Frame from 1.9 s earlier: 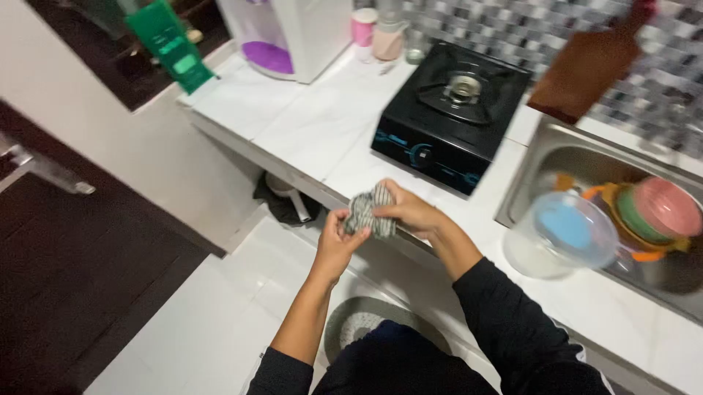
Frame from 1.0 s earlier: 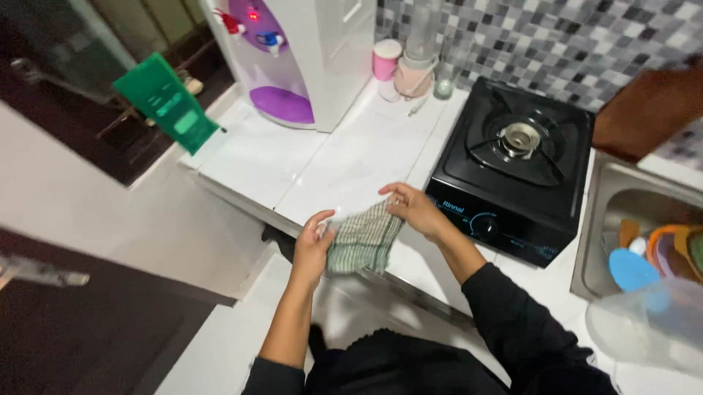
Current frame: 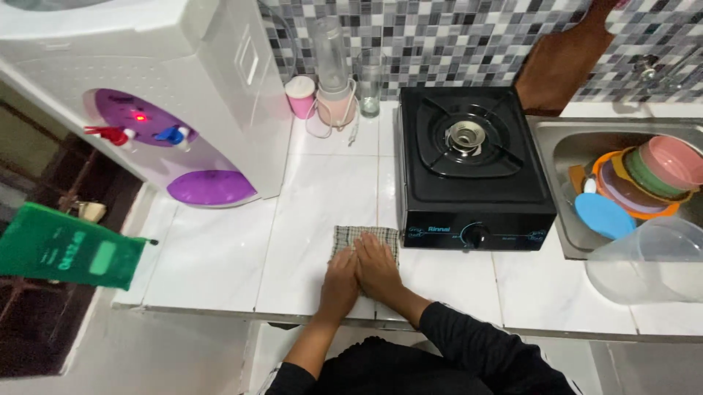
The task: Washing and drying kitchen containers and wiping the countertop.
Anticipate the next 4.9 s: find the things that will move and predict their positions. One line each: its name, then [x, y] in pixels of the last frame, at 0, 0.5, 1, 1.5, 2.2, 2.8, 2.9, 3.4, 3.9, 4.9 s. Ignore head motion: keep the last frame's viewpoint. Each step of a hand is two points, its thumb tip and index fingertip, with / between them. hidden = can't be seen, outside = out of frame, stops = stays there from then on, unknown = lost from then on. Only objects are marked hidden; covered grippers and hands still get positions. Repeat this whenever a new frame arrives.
green checkered cloth: [366, 250] [366, 240] [362, 187] [371, 146] [372, 163] [364, 205] [362, 194] [378, 146] [359, 141] [369, 173]
left hand: [356, 267]/[357, 251] [323, 252]/[325, 242] [298, 243]/[301, 235] [298, 236]/[302, 227] [303, 229]/[308, 220] [318, 178]/[317, 171] [334, 162]/[334, 150] [363, 140]/[358, 137] [365, 128]/[359, 122] [387, 90]/[351, 67]
right hand: [357, 264]/[358, 239] [341, 248]/[354, 220] [355, 183]/[371, 167] [365, 140]/[376, 126] [366, 160]/[388, 148] [354, 201]/[374, 184] [348, 190]/[371, 174] [363, 146]/[377, 133] [337, 148]/[346, 125] [351, 170]/[370, 155]

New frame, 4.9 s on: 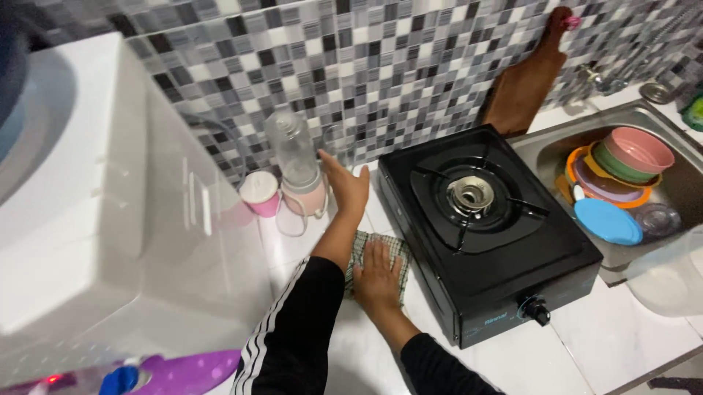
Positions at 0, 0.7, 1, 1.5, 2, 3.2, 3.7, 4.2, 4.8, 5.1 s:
green checkered cloth: [378, 263] [378, 233] [376, 232] [373, 231] [370, 230] [364, 233] [365, 231] [365, 233] [365, 232] [383, 234]
tall clear drinking glass: [346, 159] [350, 154] [358, 170] [340, 178] [348, 142] [349, 156] stops
clear blender jar: [293, 148] [293, 148] [293, 148] [293, 148] [293, 148] [286, 140] [287, 140] [283, 138] [290, 150] [331, 204]
left hand: [368, 165]/[319, 152] [365, 161]/[325, 144] [373, 177]/[330, 156] [360, 185]/[309, 166] [365, 148]/[323, 128] [324, 169]/[270, 161] [315, 162]/[267, 152] [317, 161]/[267, 154] [314, 157]/[264, 155] [367, 227]/[320, 199]
right hand: [356, 267]/[371, 242] [357, 231]/[370, 208] [348, 201]/[352, 170] [344, 206]/[348, 189] [350, 230]/[363, 209] stops

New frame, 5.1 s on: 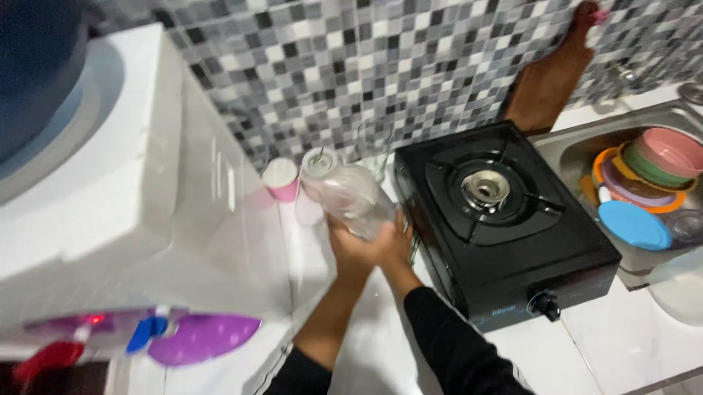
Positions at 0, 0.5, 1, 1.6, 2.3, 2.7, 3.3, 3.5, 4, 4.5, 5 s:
green checkered cloth: [404, 233] [378, 233] [380, 233] [384, 234] [388, 230] [387, 231] [385, 233] [383, 231] [387, 246] stops
clear blender jar: [354, 200] [259, 392] [225, 393] stops
pink blender base with cord: [319, 173] [319, 173] [319, 173] [319, 173] [329, 175] [330, 180] [335, 274] [331, 302] [319, 316] [319, 311] [322, 320]
left hand: [388, 225]/[344, 194] [300, 387]/[256, 364] [264, 390]/outside [351, 270]/[311, 245] [341, 169]/[311, 149] [345, 178]/[314, 148] [352, 262]/[320, 237] [348, 299]/[319, 265] [344, 310]/[290, 277] [339, 331]/[286, 305] [299, 352]/[266, 328]
right hand: [368, 228]/[383, 207] [365, 231]/[379, 209] [365, 233]/[380, 210] [368, 232]/[382, 210] [371, 232]/[387, 210] [370, 232]/[385, 210] [370, 235]/[383, 212] [372, 234]/[382, 216] [353, 219]/[352, 206] [379, 213]/[372, 212] [395, 266]/[385, 243]

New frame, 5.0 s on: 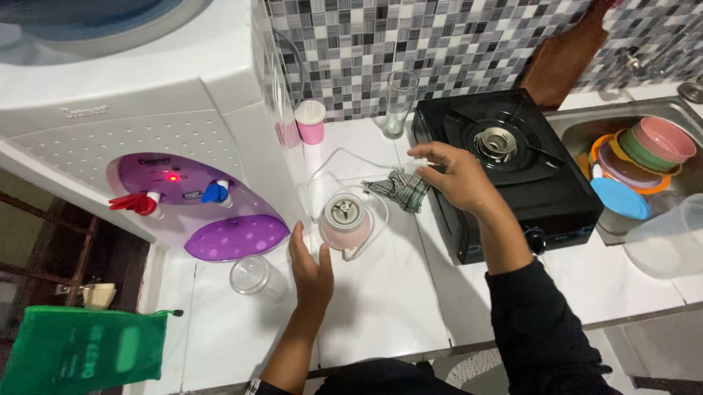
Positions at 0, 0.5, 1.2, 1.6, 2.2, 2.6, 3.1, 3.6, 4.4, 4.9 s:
left hand: [325, 246]/[298, 224] [317, 243]/[296, 217] [316, 248]/[313, 220] [313, 245]/[310, 239] [344, 252]/[340, 234] [352, 277]/[362, 272] [388, 283]/[374, 212] [362, 245]/[356, 228] [362, 256]/[357, 239] [368, 259]/[359, 250]
right hand: [417, 171]/[411, 153] [447, 242]/[432, 225] [506, 265]/[485, 246] [512, 233]/[497, 214] [522, 214]/[507, 194] [489, 180]/[480, 176] [457, 175]/[453, 180] [491, 172]/[488, 175] [468, 144]/[461, 140] [361, 172]/[356, 166]

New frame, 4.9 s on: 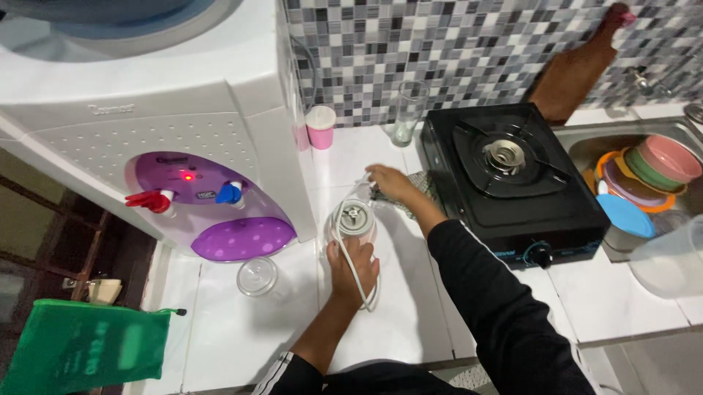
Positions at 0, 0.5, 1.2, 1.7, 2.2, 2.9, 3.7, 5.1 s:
left hand: [377, 262]/[369, 252] [375, 252]/[367, 250] [365, 239]/[359, 247] [361, 246]/[357, 256] [358, 250]/[361, 245] [361, 252]/[362, 246] [325, 247]/[321, 245] [327, 251]/[333, 241]
right hand: [372, 175]/[366, 170] [397, 248]/[391, 244] [349, 306]/[359, 296] [412, 226]/[408, 216] [400, 185]/[394, 168] [343, 192]/[346, 194] [352, 245]/[350, 191] [367, 231]/[377, 195]

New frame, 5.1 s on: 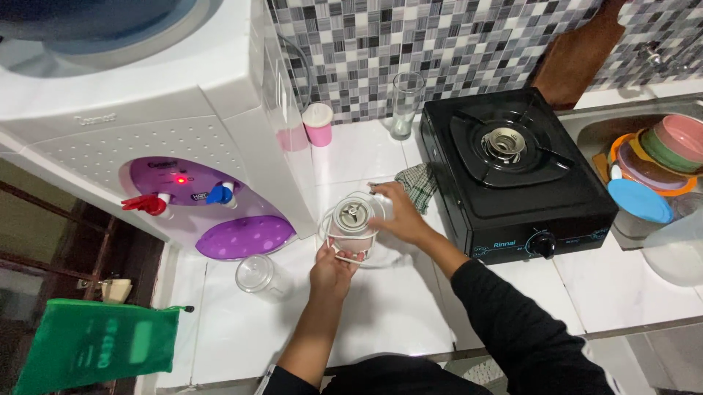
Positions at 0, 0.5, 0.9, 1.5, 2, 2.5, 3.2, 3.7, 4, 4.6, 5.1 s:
green checkered cloth: [414, 185] [414, 185] [407, 182] [372, 135] [352, 131] [340, 152] [394, 188] [411, 201] [414, 197] [416, 189] [414, 191]
pink blender base with cord: [353, 226] [355, 228] [356, 228] [356, 228] [356, 228] [358, 226] [359, 222] [363, 194] [365, 162] [368, 123] [370, 122]
left hand: [330, 248]/[336, 237] [339, 254]/[329, 241] [334, 250]/[320, 241] [339, 197]/[329, 186] [369, 236]/[320, 209] [369, 240]/[323, 216] [376, 243]/[335, 212] [379, 214]/[341, 184] [379, 182]/[344, 155] [381, 142]/[350, 115] [367, 129]/[340, 118]
right hand: [368, 227]/[376, 190] [406, 215]/[409, 207] [391, 188]/[419, 171] [358, 155]/[374, 134] [345, 145]/[346, 129] [336, 174]/[334, 155] [386, 208]/[386, 186] [400, 218]/[405, 197] stops

